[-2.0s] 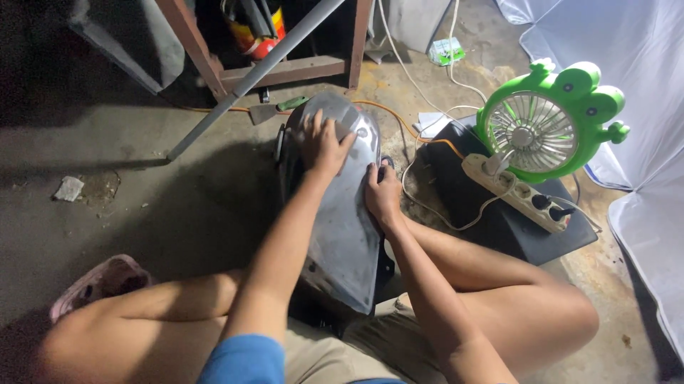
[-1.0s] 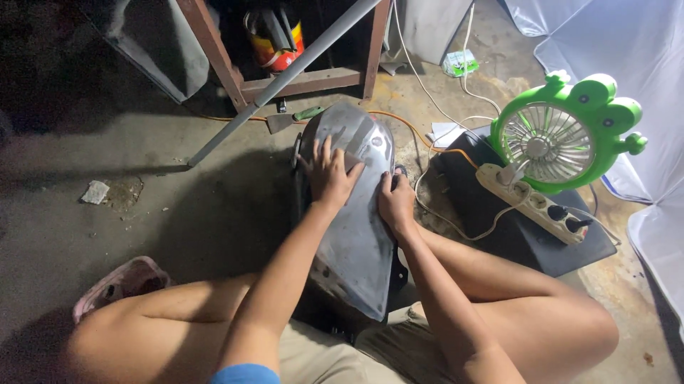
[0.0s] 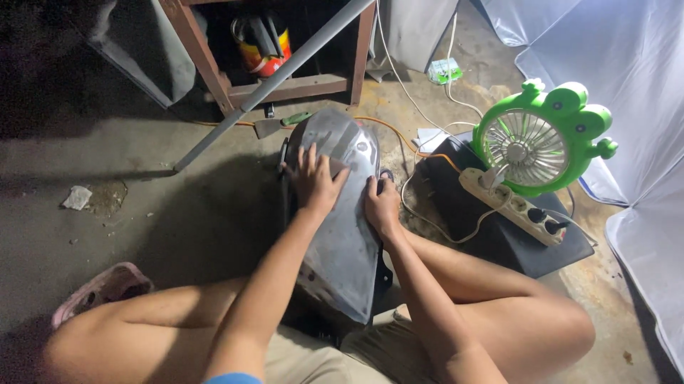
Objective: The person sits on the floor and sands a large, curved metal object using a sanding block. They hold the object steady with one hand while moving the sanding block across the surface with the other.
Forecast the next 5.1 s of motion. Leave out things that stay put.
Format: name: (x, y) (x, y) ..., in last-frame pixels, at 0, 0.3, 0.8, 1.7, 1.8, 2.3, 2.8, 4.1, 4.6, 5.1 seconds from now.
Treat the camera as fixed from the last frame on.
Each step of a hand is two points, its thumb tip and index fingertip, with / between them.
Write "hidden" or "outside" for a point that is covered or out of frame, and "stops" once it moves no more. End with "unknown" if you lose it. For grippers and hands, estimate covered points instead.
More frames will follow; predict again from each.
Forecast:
dark sanding block: (330, 167) (336, 152) (329, 169) (342, 146) (337, 163) (341, 154) (340, 149) (319, 189) (316, 187) (311, 193)
left hand: (348, 172)/(327, 163) (352, 156)/(332, 148) (346, 173)/(326, 163) (356, 152)/(337, 140) (353, 167)/(333, 156) (356, 159)/(336, 148) (356, 156)/(334, 140) (337, 191)/(313, 179) (334, 192)/(309, 180) (328, 197)/(302, 186)

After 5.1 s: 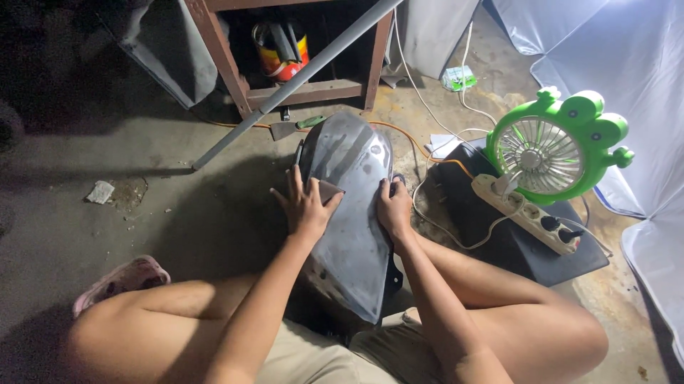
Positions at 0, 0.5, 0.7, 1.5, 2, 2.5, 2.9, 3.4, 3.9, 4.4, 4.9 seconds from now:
dark sanding block: (325, 191) (324, 188) (313, 210) (338, 174) (336, 176) (348, 196) (366, 201) (395, 194) (405, 194) stops
left hand: (341, 196)/(317, 184) (341, 193)/(317, 180) (329, 215)/(304, 202) (355, 176)/(334, 160) (354, 180)/(331, 162) (357, 201)/(351, 197) (359, 227)/(363, 208) (394, 255)/(390, 218) (402, 269)/(404, 231) (328, 252)/(337, 226) (427, 291)/(445, 250)
right hand: (384, 179)/(388, 185) (384, 180)/(389, 184) (384, 181)/(389, 185) (386, 178)/(390, 183) (384, 177)/(389, 182) (349, 201)/(357, 181) (355, 212)/(362, 182) (389, 183)/(385, 195) (407, 183)/(398, 197) stops

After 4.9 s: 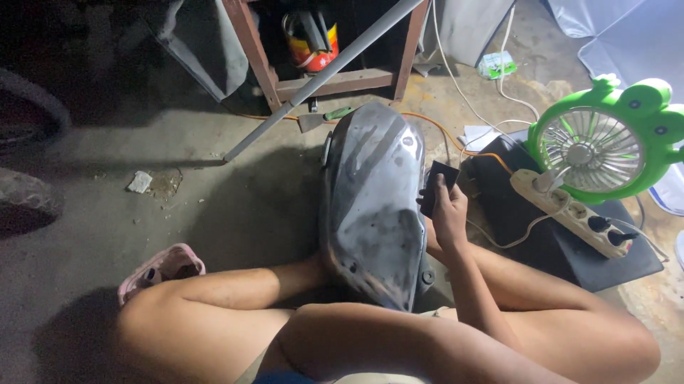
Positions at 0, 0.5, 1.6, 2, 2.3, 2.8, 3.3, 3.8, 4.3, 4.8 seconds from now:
dark sanding block: (439, 186) (420, 192) (400, 215) (427, 181) (386, 188) (389, 174) (399, 155) stops
left hand: (471, 289)/(492, 246) (392, 213)/(386, 195) (376, 225)/(380, 221) (358, 202)/(360, 195) (357, 201)/(358, 194) (363, 205)/(360, 198) (362, 207)/(363, 200) stops
right hand: (442, 175)/(430, 191) (421, 187)/(427, 178) (389, 224)/(399, 219) (418, 185)/(417, 173) (390, 198)/(384, 170) (388, 190)/(395, 157) (396, 171)/(402, 139) (394, 162)/(400, 139) (398, 170)/(401, 139) (399, 167)/(397, 142)

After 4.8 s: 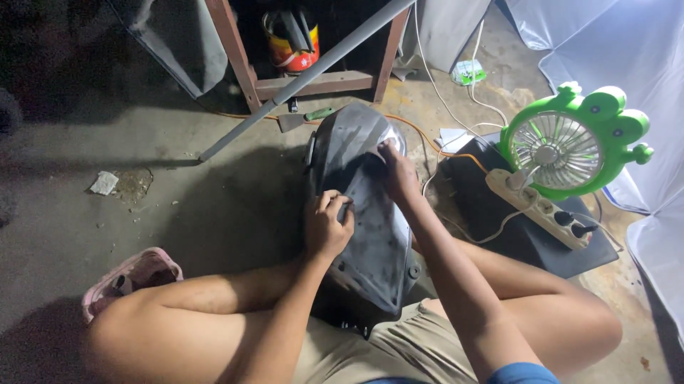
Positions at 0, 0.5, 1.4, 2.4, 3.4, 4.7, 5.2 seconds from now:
dark sanding block: (381, 156) (380, 165) (378, 178) (382, 153) (369, 183) (374, 177) (381, 158)
right hand: (382, 168)/(380, 144) (379, 180)/(380, 155) (375, 188)/(382, 161) (386, 168)/(383, 145) (367, 189)/(371, 164) (369, 189)/(372, 171) (383, 168)/(379, 148)

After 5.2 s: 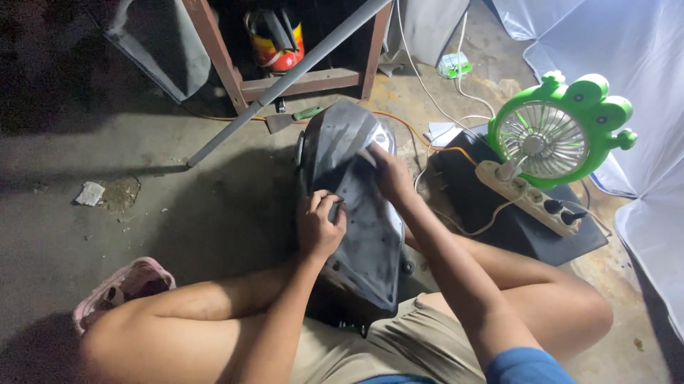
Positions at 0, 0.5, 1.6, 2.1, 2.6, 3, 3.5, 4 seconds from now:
dark sanding block: (370, 157) (373, 149) (362, 180) (366, 181) (367, 175) (365, 178) (365, 174) (368, 169)
right hand: (373, 167)/(368, 146) (371, 158)/(367, 141) (360, 188)/(359, 172) (364, 190)/(360, 171) (371, 187)/(363, 167) (369, 193)/(363, 170) (373, 186)/(362, 165) (371, 181)/(366, 158)

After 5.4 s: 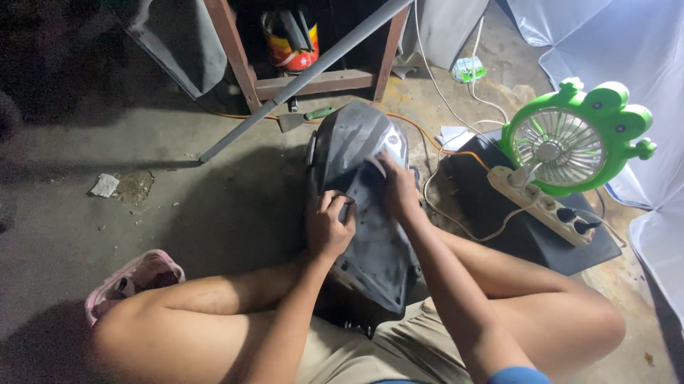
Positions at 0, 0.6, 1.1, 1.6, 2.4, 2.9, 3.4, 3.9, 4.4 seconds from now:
dark sanding block: (378, 166) (380, 154) (379, 161) (374, 179) (375, 151) (377, 152) stops
right hand: (378, 179)/(376, 156) (376, 168)/(376, 146) (376, 172)/(374, 153) (372, 193)/(372, 169) (383, 161)/(376, 146) (382, 163)/(376, 143) (383, 161)/(378, 144) (384, 167)/(378, 147) (382, 162)/(378, 143)

